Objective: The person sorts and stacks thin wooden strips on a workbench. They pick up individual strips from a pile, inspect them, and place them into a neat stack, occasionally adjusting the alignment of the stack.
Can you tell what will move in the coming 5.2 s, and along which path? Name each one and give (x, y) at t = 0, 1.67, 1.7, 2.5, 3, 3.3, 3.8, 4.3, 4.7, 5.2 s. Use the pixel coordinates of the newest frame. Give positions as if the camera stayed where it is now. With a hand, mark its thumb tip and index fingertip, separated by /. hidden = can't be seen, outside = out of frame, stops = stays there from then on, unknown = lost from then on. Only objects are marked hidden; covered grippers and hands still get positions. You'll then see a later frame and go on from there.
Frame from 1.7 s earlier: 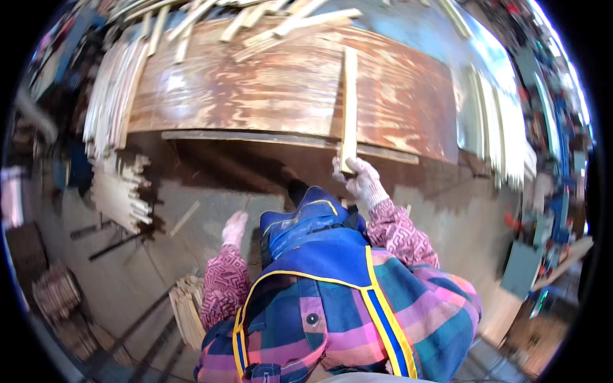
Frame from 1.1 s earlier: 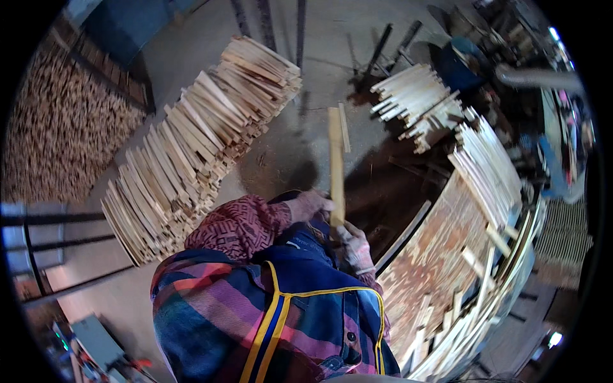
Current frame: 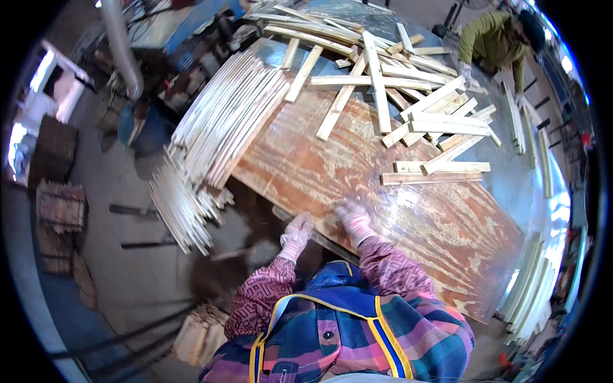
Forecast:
pinkish wooden strip: hidden (343, 184) (345, 184) (315, 175) (302, 164) (231, 117) (226, 118) stops
pale wooden strip: hidden (352, 191) (351, 193) (344, 179) (331, 168) (318, 169) (318, 169) (318, 169) (319, 157) (326, 157)
pale wooden strip: hidden (356, 196) (354, 196) (350, 178) (336, 166) (337, 163) (289, 167) (289, 142) (282, 158) (282, 158)
pale wooden strip: (304, 73) (304, 73) (304, 73) (304, 73) (304, 73) (304, 73) (304, 73) (304, 73) (330, 61) (369, 146)
left hand: (311, 222)/(308, 214) (343, 206)/(345, 206) (346, 206)/(348, 206) (303, 202)/(302, 199) (295, 199)/(294, 196) (220, 156)/(215, 156) (272, 166)/(279, 154) (273, 182)/(265, 172) (330, 200)/(321, 176) (331, 192)/(324, 166)
right hand: (335, 209)/(337, 203) (322, 241)/(346, 224) (319, 241)/(345, 224) (336, 230)/(343, 211) (322, 209)/(339, 197) (342, 213)/(345, 215) (358, 192)/(357, 175) (326, 119)/(333, 109) (323, 77)/(335, 73) (382, 170)/(363, 169)

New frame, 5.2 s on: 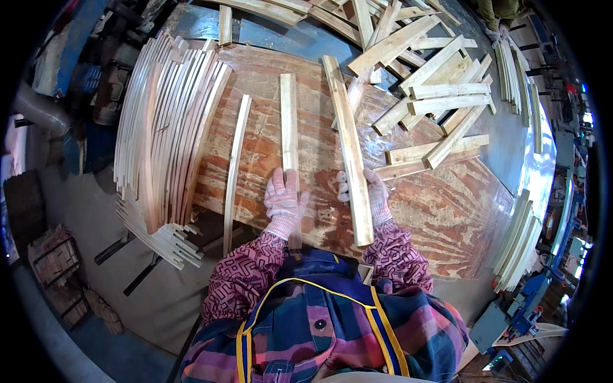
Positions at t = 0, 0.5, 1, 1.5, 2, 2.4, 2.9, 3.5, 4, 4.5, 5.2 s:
pale wooden strip: (289, 153) (287, 148) (280, 158) (279, 158) (279, 158) (279, 158) hidden hidden (254, 157) (254, 148) (225, 148)
pale wooden strip: (234, 172) (234, 172) (234, 172) (234, 172) (234, 172) (234, 172) (234, 172) (234, 172) (237, 151) (240, 153) (218, 150)
pale wooden strip: (349, 148) (301, 149) (286, 154) stops
pale wooden strip: (364, 72) (368, 77) (372, 125) (342, 138) (306, 130) (114, 228) (142, 206) hidden hidden hidden hidden
pale wooden strip: hidden hidden hidden (383, 29) (384, 40) (283, 124) (294, 163) (278, 155) (290, 149) stops
pale wooden strip: hidden hidden hidden hidden hidden hidden hidden hidden (368, 22) (407, 33) (398, 129)
left hand: (306, 198)/(290, 170) (297, 205)/(290, 196) (294, 200)/(270, 173) (325, 188)/(314, 160) (305, 222)/(304, 210) (175, 236)/(161, 232) (175, 210)/(171, 214) (162, 212)/(154, 215) (260, 192)/(237, 168) (258, 193)/(244, 175) (231, 166)/(211, 150)
right hand: (369, 172)/(342, 169) (340, 102)/(375, 91) (351, 191)/(347, 171) (337, 143)/(340, 137) (362, 55)/(355, 53) (286, 182)/(289, 166) (292, 193)/(304, 186) (272, 198)/(278, 193) (242, 225)/(253, 208) (371, 62)/(397, 57) (386, 169)/(362, 166)

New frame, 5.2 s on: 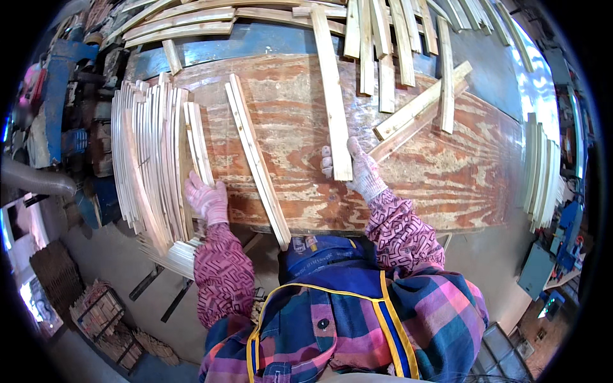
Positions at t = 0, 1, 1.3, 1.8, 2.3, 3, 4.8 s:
pale wooden strip: (332, 93) (324, 98) (257, 76) (198, 150) (205, 184) stops
pale wooden strip: hidden (368, 56) (263, 84) (206, 141) (213, 173) stops
pale wooden strip: hidden (386, 16) (386, 16) (382, 69) (352, 137) (303, 162) hidden
pale wooden strip: hidden hidden hidden (388, 78) (372, 124) (351, 131) (337, 137)
left hand: (213, 182)/(191, 173) (337, 116)/(317, 106) (281, 172)/(256, 154) (224, 194)/(195, 180) (328, 180)/(334, 168) (314, 202)/(322, 185) (282, 179)/(288, 170)
right hand: (352, 137)/(330, 142) (340, 144)/(349, 121) (367, 65)/(389, 43) (395, 118)/(386, 107) (369, 182)/(363, 169) (350, 192)/(346, 178) (328, 186)/(314, 194)

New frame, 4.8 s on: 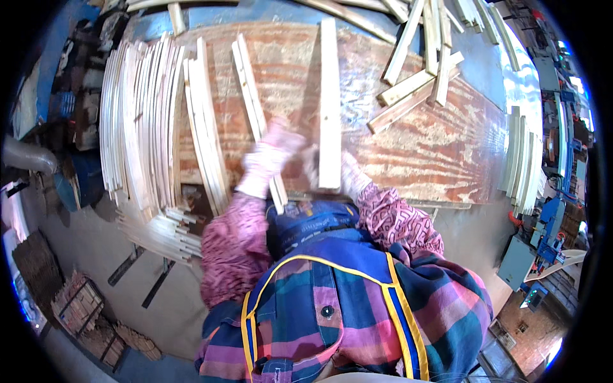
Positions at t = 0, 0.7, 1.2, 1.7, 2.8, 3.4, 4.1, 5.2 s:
pale wooden strip: (329, 103) (245, 118) (257, 110) (257, 110) (257, 110) (257, 110) (257, 110) hidden
reddish wooden strip: (404, 43) (450, 34) (387, 52) (297, 75) (330, 131) (210, 123) (210, 122) hidden
pale wooden strip: hidden hidden outside outside (361, 94) (341, 121) (282, 107) (251, 115)
pale wooden strip: hidden hidden hidden hidden hidden hidden outside (281, 31)
left hand: (278, 136)/(283, 128) (282, 147)/(265, 119) (269, 77)/(276, 58) (285, 121)/(280, 115) (327, 159)/(324, 149) (232, 163)/(210, 144) (298, 143)/(291, 137) (259, 51)/(290, 55)
right hand: (322, 146)/(308, 154) (395, 72)/(385, 68) (393, 78)/(393, 72) (363, 28)/(379, 19) (346, 146)/(352, 134) (342, 190)/(333, 175) (321, 106)/(318, 99) outside

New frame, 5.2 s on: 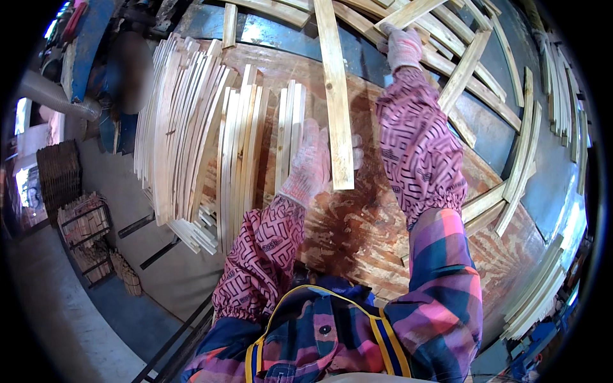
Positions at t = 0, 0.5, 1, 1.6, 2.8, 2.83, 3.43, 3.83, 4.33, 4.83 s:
pale wooden strip: (298, 134) (298, 134) (298, 134) (320, 152) hidden hidden hidden hidden hidden hidden
pale wooden strip: (335, 93) (362, 153) (266, 189) (237, 183) hidden hidden hidden hidden hidden hidden
pale wooden strip: (412, 12) (386, 115) (382, 114) (399, 148) (335, 142) (328, 146) (320, 169) (323, 191) stops
pale wooden strip: hidden hidden hidden hidden hidden hidden (337, 17) (277, 182) (275, 156) (248, 173)
pale wooden strip: hidden hidden hidden hidden (286, 35) (286, 35) (286, 35) (286, 35) (286, 19) (359, 86)
left hand: (299, 122)/(338, 129) (352, 226)/(355, 216) (278, 223)/(270, 218) (317, 214)/(295, 181) (344, 222)/(333, 195) (338, 226)/(323, 199) (316, 249)/(310, 228) (275, 188)/(267, 153) (272, 213)/(248, 186) (269, 198)/(247, 173)
right hand: (368, 29)/(374, 34) (361, 189)/(370, 171) (360, 156)/(383, 137) (397, 210)/(405, 201) (360, 188)/(365, 169) (368, 167)/(373, 148) (377, 89)/(387, 76) (350, 137)/(337, 131) (309, 67)/(322, 47) (389, 124)/(373, 121)

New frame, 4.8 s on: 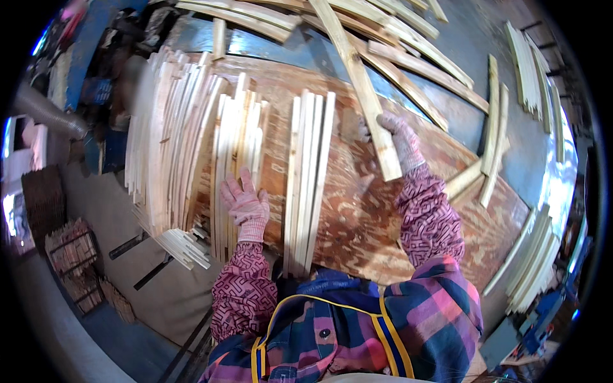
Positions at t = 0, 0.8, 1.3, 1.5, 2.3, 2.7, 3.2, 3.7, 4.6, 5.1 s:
pale wooden strip: (358, 81) (336, 182) (250, 169) hidden hidden hidden hidden hidden hidden hidden
pale wooden strip: (467, 176) (467, 176) (426, 195) (388, 197) (325, 156) (325, 156) (325, 156) (325, 156) hidden hidden
pale wooden strip: hidden (523, 213) (523, 213) (523, 213) (486, 183) (438, 154) (496, 249) (501, 242) stops
reddish wooden strip: (456, 206) (456, 206) (456, 206) (456, 206) (456, 206) (456, 206) (456, 206) (443, 199) (342, 176) (342, 176)
pale wooden strip: hidden hidden hidden hidden hidden hidden hidden hidden (260, 57) (268, 68)
pale wooden strip: hidden hidden hidden hidden hidden hidden hidden hidden (423, 50) (425, 64)
left hand: (266, 193)/(246, 167) (301, 180)/(293, 169) (260, 196)/(240, 172) (356, 220)/(355, 208) (390, 209)/(399, 183) (396, 181)/(398, 148) (359, 243)/(368, 220) (348, 243)/(354, 221) (280, 146)/(264, 127) (272, 121)/(278, 105)
right hand: (381, 117)/(367, 116) (411, 175)/(424, 158) (411, 223)/(417, 201) (371, 236)/(370, 220) (415, 222)/(411, 207) (400, 253)/(397, 229) (465, 281)/(469, 285) (428, 213)/(432, 197) (380, 142)/(380, 134) (392, 87)/(390, 76)

